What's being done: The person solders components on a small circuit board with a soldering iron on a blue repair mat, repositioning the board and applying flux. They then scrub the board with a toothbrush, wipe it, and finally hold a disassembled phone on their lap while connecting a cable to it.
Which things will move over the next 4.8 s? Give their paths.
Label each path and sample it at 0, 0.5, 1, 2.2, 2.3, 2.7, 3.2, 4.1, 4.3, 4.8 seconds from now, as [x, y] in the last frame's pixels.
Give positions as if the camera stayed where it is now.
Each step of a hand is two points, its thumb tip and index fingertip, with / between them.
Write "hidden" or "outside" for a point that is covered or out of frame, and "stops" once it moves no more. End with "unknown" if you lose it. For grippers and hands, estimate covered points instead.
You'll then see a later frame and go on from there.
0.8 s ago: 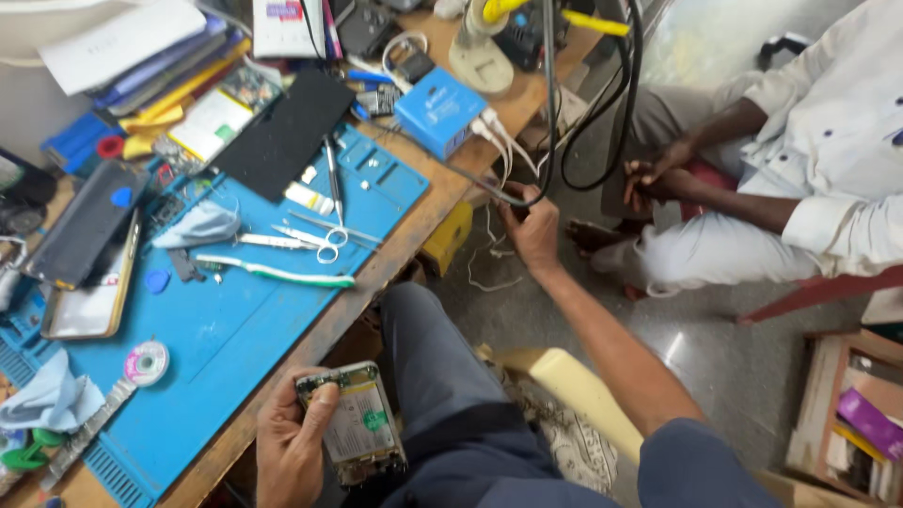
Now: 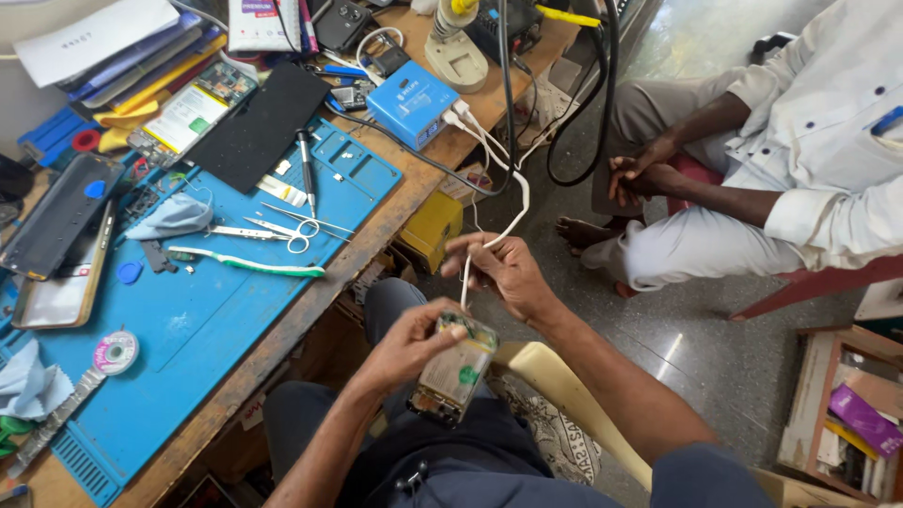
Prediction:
disassembled phone with exposed battery: [453, 370] [282, 269] [321, 328] [407, 399] [408, 401] [402, 399] [401, 399] [409, 392] stops
white multi-head charging cable: [490, 243] [442, 279] [515, 288] [485, 302] [481, 308] [468, 322] [465, 343] [470, 329] stops
left hand: [457, 329]/[465, 323] [238, 213]/[244, 212] [299, 278]/[306, 265] [408, 374]/[410, 370] [409, 375]/[410, 372] [407, 376]/[406, 372] [402, 398]/[405, 387] [410, 393]/[409, 382] stops
right hand: [460, 264]/[446, 258] [537, 309]/[531, 309] [677, 290]/[663, 311] [477, 312]/[471, 306] [468, 320]/[464, 312] [447, 346]/[448, 331] [440, 375]/[439, 362] [433, 366]/[439, 367] stops

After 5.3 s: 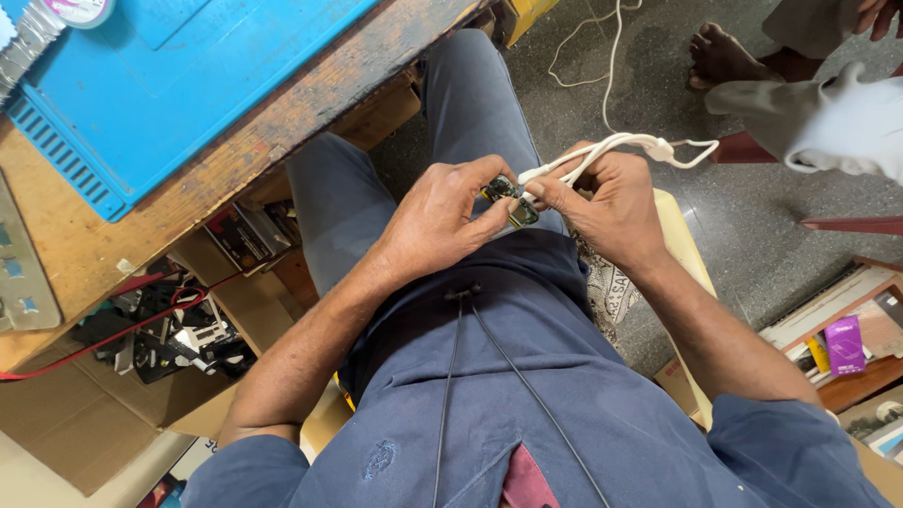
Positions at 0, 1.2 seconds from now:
disassembled phone with exposed battery: [506, 203] [458, 216]
white multi-head charging cable: [610, 144] [547, 90]
left hand: [512, 205]/[508, 187] [493, 154]/[498, 162]
right hand: [535, 184]/[536, 185] [510, 217]/[501, 175]

